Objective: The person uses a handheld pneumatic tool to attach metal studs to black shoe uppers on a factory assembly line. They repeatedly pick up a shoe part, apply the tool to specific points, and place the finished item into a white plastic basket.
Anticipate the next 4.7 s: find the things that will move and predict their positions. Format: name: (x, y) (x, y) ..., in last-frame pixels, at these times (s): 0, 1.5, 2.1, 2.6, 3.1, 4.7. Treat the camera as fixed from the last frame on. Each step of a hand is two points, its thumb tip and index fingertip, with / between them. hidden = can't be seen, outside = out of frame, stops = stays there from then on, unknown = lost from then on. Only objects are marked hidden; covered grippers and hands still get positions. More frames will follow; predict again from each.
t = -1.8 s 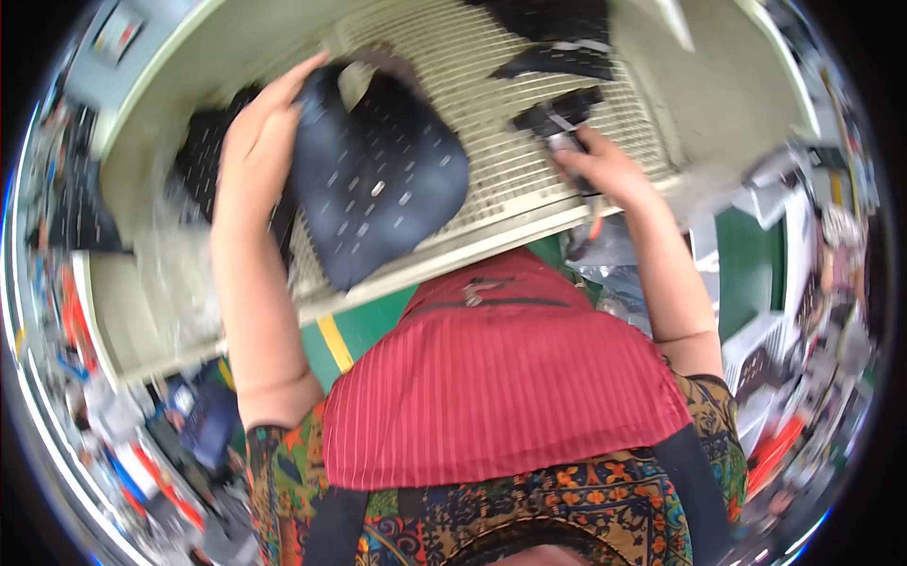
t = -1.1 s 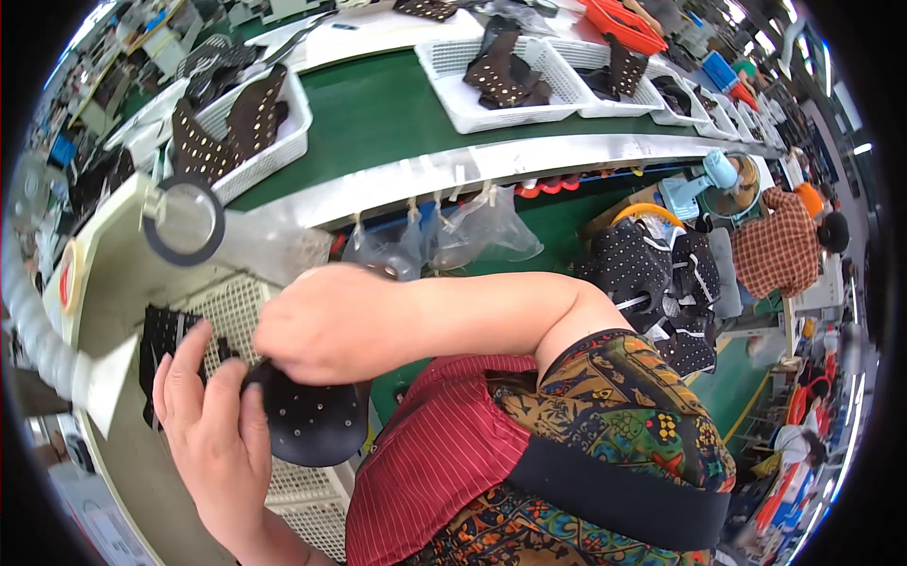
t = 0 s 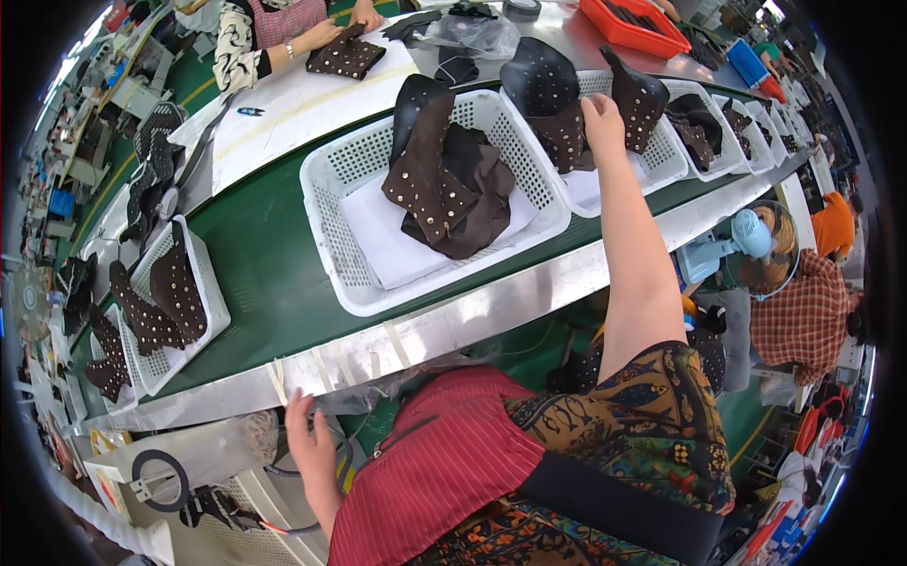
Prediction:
brown studded boot upper with dark lining: hidden (699, 146) (677, 134) (730, 158) (720, 290) outside
brown studded boot upper with dark lining: hidden hidden hidden (749, 131) (698, 331) outside
left hand: (318, 414)/(311, 399) (479, 283)/(477, 282) (483, 284)/(481, 281) (491, 278)/(492, 273) (519, 337)/(526, 254) outside
right hand: (584, 98)/(593, 96) (728, 157)/(725, 159) (693, 139)/(695, 130) (776, 146)/(775, 140) (766, 261)/(768, 239) outside

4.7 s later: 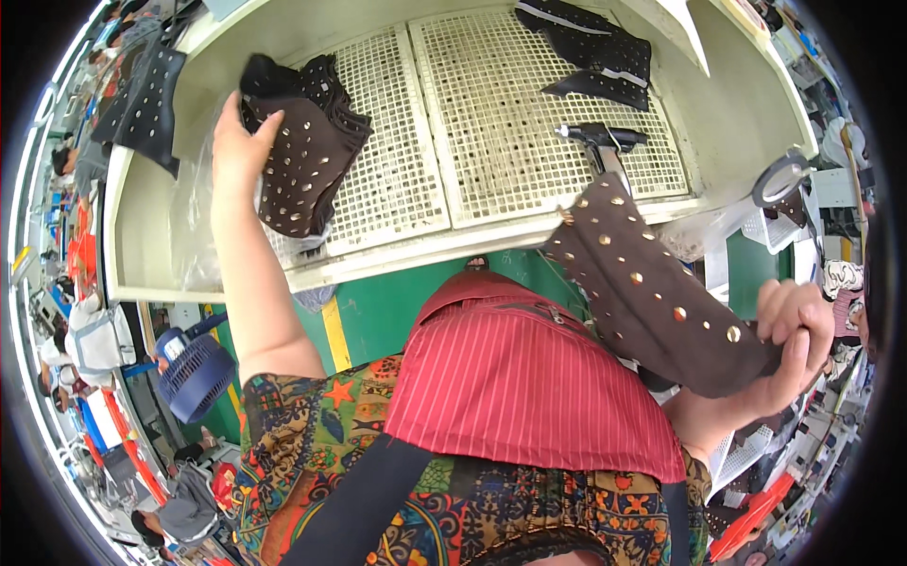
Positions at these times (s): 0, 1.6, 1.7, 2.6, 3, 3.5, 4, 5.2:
black pneumatic spray gun: (602, 140) (602, 140) (602, 140) (602, 140) (602, 140) (607, 144) (597, 99) (605, 140)
brown studded boot upper with dark lining: (652, 294) (483, 146) (480, 147) (450, 143) (478, 129) stops
brown studded boot upper with dark lining: (300, 158) (304, 140) stops
left hand: (291, 104)/(261, 83) (420, 98)/(426, 77) (426, 94)/(431, 73) (398, 119)/(414, 96) (457, 106)/(449, 113) (439, 92)/(443, 99) (445, 95)/(442, 96) (449, 100)/(450, 101)
right hand: (801, 342)/(806, 301) (537, 151)/(538, 106) (545, 140)/(548, 108) (528, 102)/(517, 89) (569, 100)/(571, 79) (605, 169)/(608, 170) (597, 147)/(587, 122) (607, 174)/(609, 144)

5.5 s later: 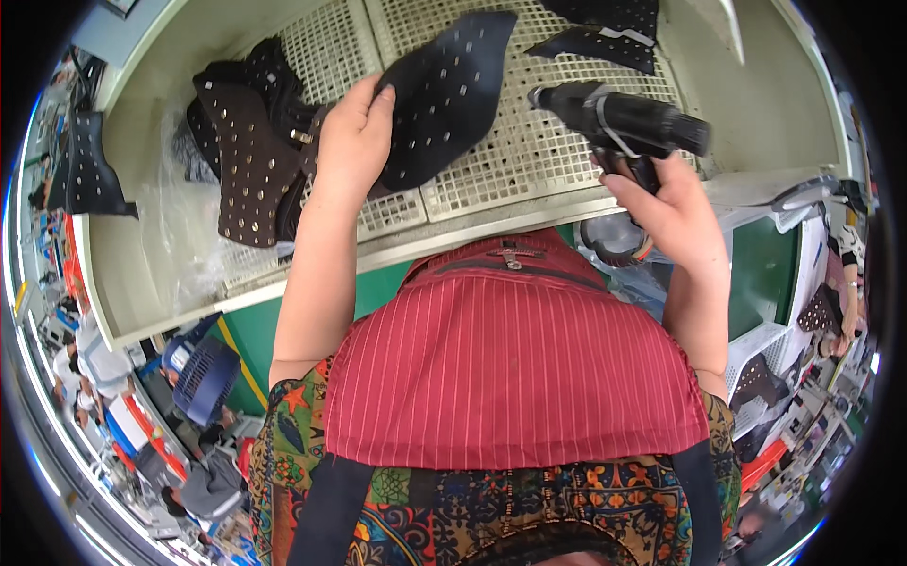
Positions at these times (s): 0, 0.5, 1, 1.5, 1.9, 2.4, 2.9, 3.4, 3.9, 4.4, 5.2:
black pneumatic spray gun: (621, 122) (540, 148) (464, 154) (512, 150) (564, 141) (595, 167) (634, 112) (635, 111) (637, 111) (639, 110) (629, 104)
brown studded boot upper with dark lining: (439, 106) (413, 138) (392, 135) (422, 144) (438, 132) (450, 121) (431, 117) (489, 157) (498, 85) (422, 112) (423, 119)
left hand: (388, 92)/(388, 80) (360, 147)/(357, 124) (347, 175)/(343, 147) (372, 170)/(371, 136) (396, 130)/(401, 107) (409, 110)/(413, 92) (360, 89)/(366, 69) (447, 56)/(444, 13) (421, 165)/(447, 148) (358, 53)/(374, 33) (368, 63)/(393, 37)
right hand: (612, 180)/(614, 144) (559, 204)/(539, 162) (496, 198)/(488, 162) (535, 198)/(532, 163) (575, 181)/(591, 167) (606, 208)/(599, 171) (634, 143)/(638, 133) (533, 57)/(528, 32) outside (492, 128)/(480, 137) (622, 122)/(613, 123)

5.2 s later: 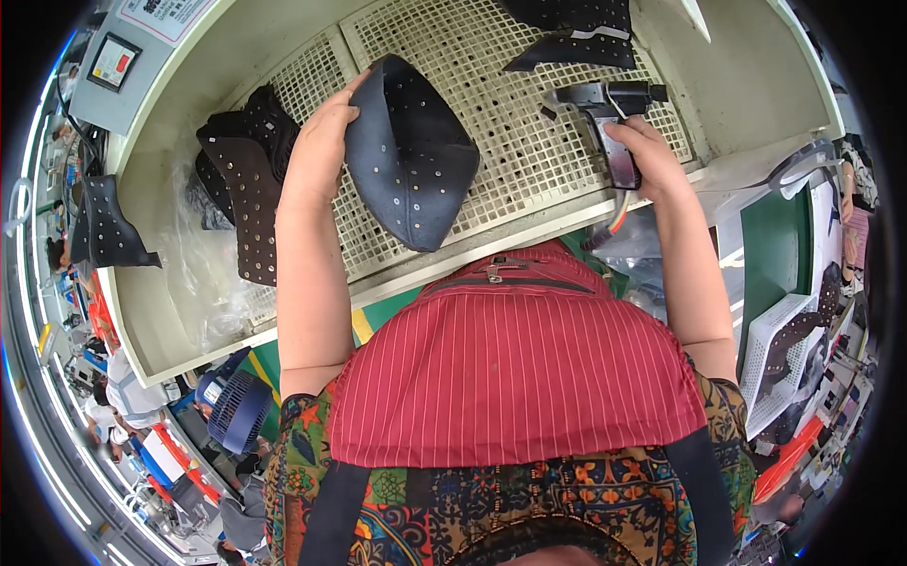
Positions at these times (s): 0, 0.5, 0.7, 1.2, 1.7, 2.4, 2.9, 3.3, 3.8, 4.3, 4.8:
black pneumatic spray gun: (607, 105) (482, 98) (487, 100) (509, 91) (521, 110) (556, 186) (569, 196) (560, 175) (592, 108) (607, 118) (607, 118)
brown studded boot upper with dark lining: (411, 153) (415, 145) (421, 143) (428, 142) (434, 155) (437, 165) (441, 162) (439, 159) (408, 184) (674, 369) (765, 461)
left hand: (350, 109)/(372, 78) (361, 91)/(383, 70) (370, 91)/(391, 68) (379, 99)/(399, 68) (391, 143)/(399, 109) (405, 160)/(411, 128) (405, 157)/(410, 123) (406, 152)/(413, 123) (327, 129)/(333, 97) (764, 347)/(743, 318) (739, 297)/(732, 291)
right hand: (606, 123)/(598, 125) (496, 134)/(506, 99) (505, 136)/(517, 100) (520, 132)/(528, 92) (535, 149)/(534, 108) (571, 219)/(571, 186) (582, 228)/(589, 190) (566, 210)/(575, 173) (589, 139)/(600, 133) (716, 328)/(727, 308) (744, 503)/(748, 496)

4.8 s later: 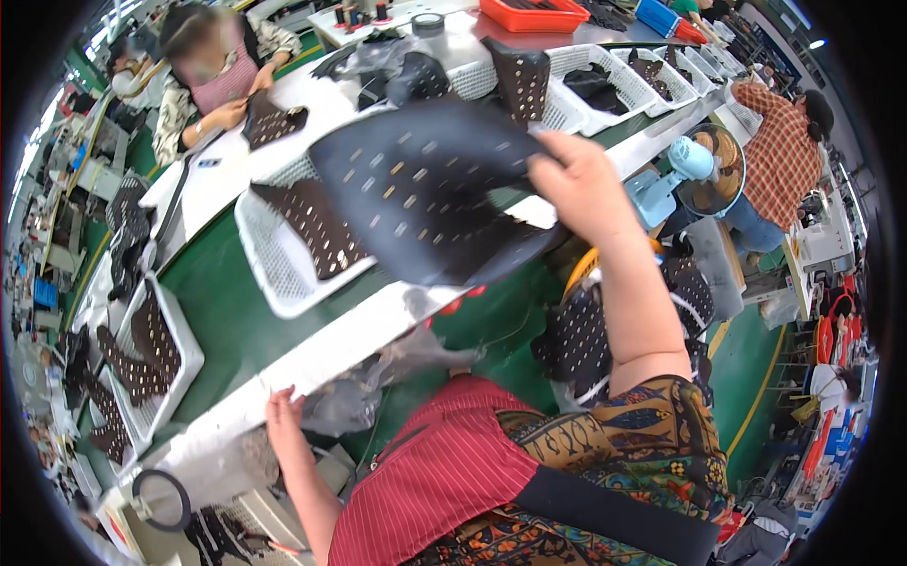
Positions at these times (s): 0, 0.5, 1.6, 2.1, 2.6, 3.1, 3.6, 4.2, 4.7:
black pneumatic spray gun: (255, 542) (255, 542) (255, 542) (255, 542) (255, 542) (255, 542) (255, 542) (255, 542) (229, 544)
brown studded boot upper with dark lining: (432, 191) (613, 45) hidden hidden hidden hidden hidden hidden hidden
left hand: (279, 398)/(286, 391) (324, 351)/(319, 341) outside outside outside outside outside outside outside
right hand: (538, 164)/(526, 151) (635, 28)/(653, 37) (264, 477)/(263, 479) outside outside outside outside (248, 521)/(240, 506) (250, 552)/(246, 540)

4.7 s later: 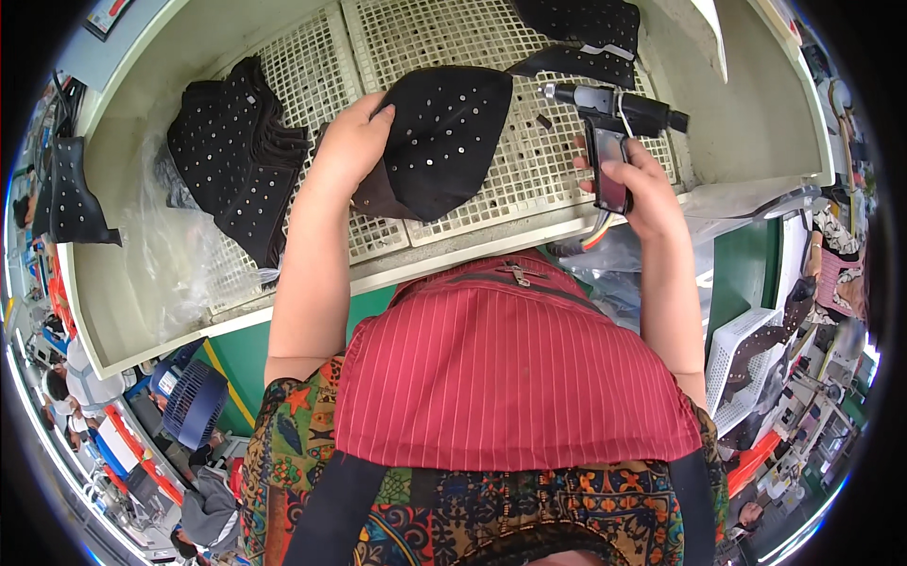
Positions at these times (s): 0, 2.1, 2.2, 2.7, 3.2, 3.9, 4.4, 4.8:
black pneumatic spray gun: (615, 113) (561, 134) (551, 147) (575, 154) (510, 195) (485, 198) (530, 170) (613, 133)
brown studded boot upper with dark lining: (437, 141) (432, 142) (434, 143) (429, 149) (395, 186) (406, 176) (413, 168) (417, 165)
left hand: (391, 105)/(393, 100) (399, 128)/(394, 112) (396, 130)/(393, 115) (381, 147)/(376, 129) (346, 238)/(332, 203) (363, 230)/(351, 195) (374, 204)/(363, 172) (381, 180)/(377, 156)
right hand: (606, 158)/(596, 135) (560, 184)/(569, 164) (558, 194)/(564, 166) (581, 201)/(580, 166) (528, 247)/(513, 203) (517, 237)/(500, 200) (546, 215)/(541, 182) (614, 183)/(607, 158)

